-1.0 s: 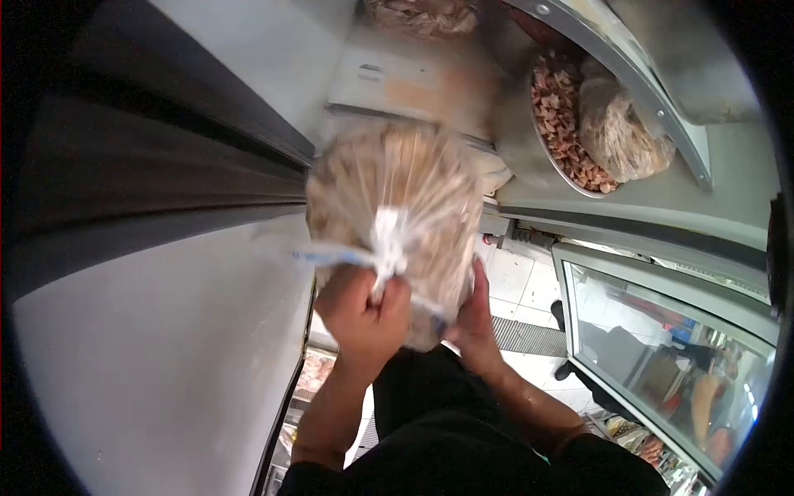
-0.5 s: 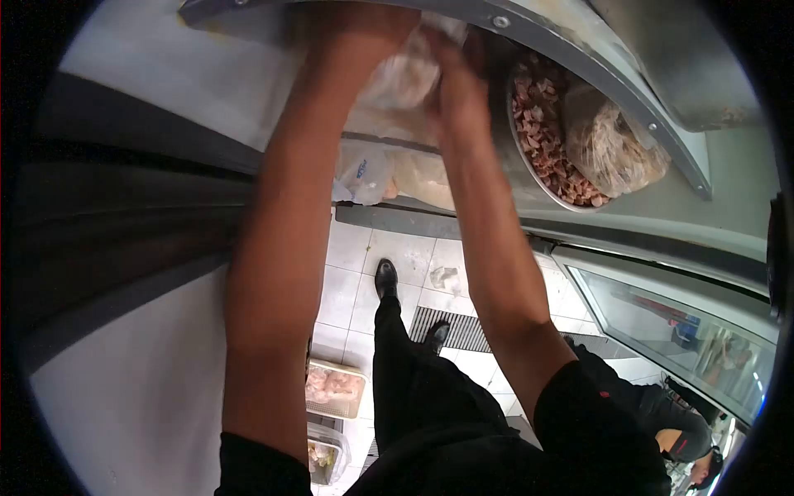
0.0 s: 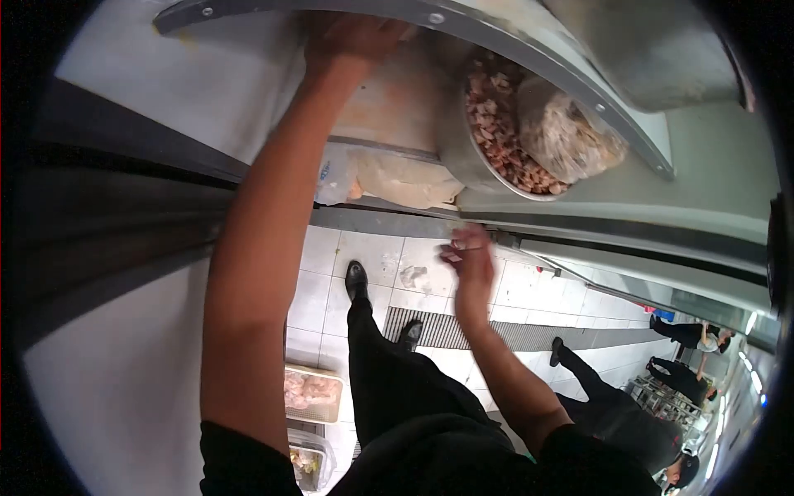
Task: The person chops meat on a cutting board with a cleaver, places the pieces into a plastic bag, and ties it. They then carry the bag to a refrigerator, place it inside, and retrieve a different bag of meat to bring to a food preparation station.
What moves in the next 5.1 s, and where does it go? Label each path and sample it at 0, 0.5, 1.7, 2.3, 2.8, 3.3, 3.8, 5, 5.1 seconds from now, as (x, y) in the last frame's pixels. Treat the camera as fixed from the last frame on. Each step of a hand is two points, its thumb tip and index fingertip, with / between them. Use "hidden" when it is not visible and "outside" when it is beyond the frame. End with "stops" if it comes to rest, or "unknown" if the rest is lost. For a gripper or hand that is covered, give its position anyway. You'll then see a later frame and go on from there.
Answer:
large knotted clear bag of meat: (353, 52) (349, 34) hidden hidden hidden hidden hidden hidden hidden
metal pot of chopped meat: (501, 126) (443, 122) (340, 88) (410, 132) (410, 132) hidden hidden hidden hidden
small plastic bag of pale meat: (569, 131) (569, 131) (530, 209) (538, 407) (574, 413) (582, 430) (589, 446) (565, 481) (567, 481)
stainless steel refrigerator door: (124, 378) (124, 378) (124, 378) (124, 378) (323, 323) (484, 294) (674, 236) hidden hidden
left hand: (402, 29)/(380, 25) (411, 117)/(397, 116) (396, 64)/(370, 44) (302, 459)/(300, 447) (392, 400)/(385, 384) unknown
right hand: (476, 239)/(461, 224) (505, 181)/(527, 150) (539, 198)/(522, 176) (549, 394)/(543, 390) (577, 404)/(571, 398) unknown

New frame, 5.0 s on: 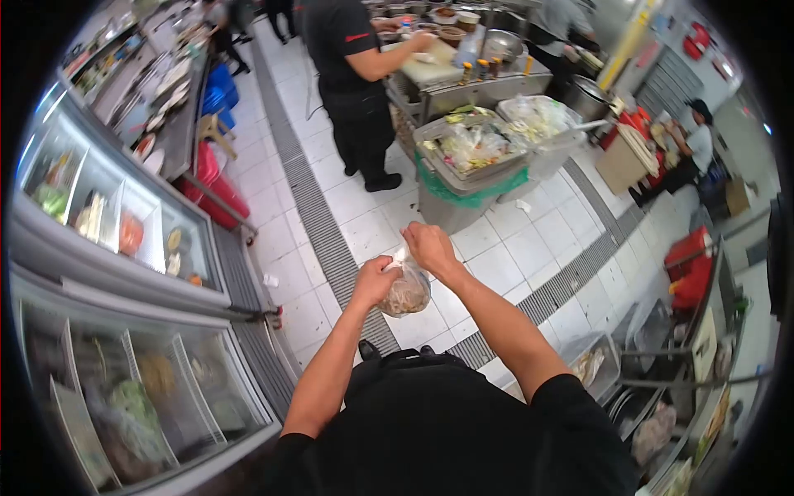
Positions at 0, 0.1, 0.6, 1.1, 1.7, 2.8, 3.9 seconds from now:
small plastic bag of pale meat: (404, 289) (404, 283) (411, 266) (389, 286) (361, 223) (243, 91) (271, 27)
left hand: (397, 272)/(396, 268) (402, 267)/(401, 261) (412, 248)/(411, 252) (391, 265)/(390, 267) (361, 202)/(367, 193) (242, 83)/(243, 83) (273, 22)/(276, 22)
right hand: (403, 231)/(413, 239) (415, 220)/(427, 230) (435, 230)/(447, 217) (505, 184)/(501, 198) (365, 216)/(368, 210) (245, 85)/(245, 90) (277, 24)/(277, 24)

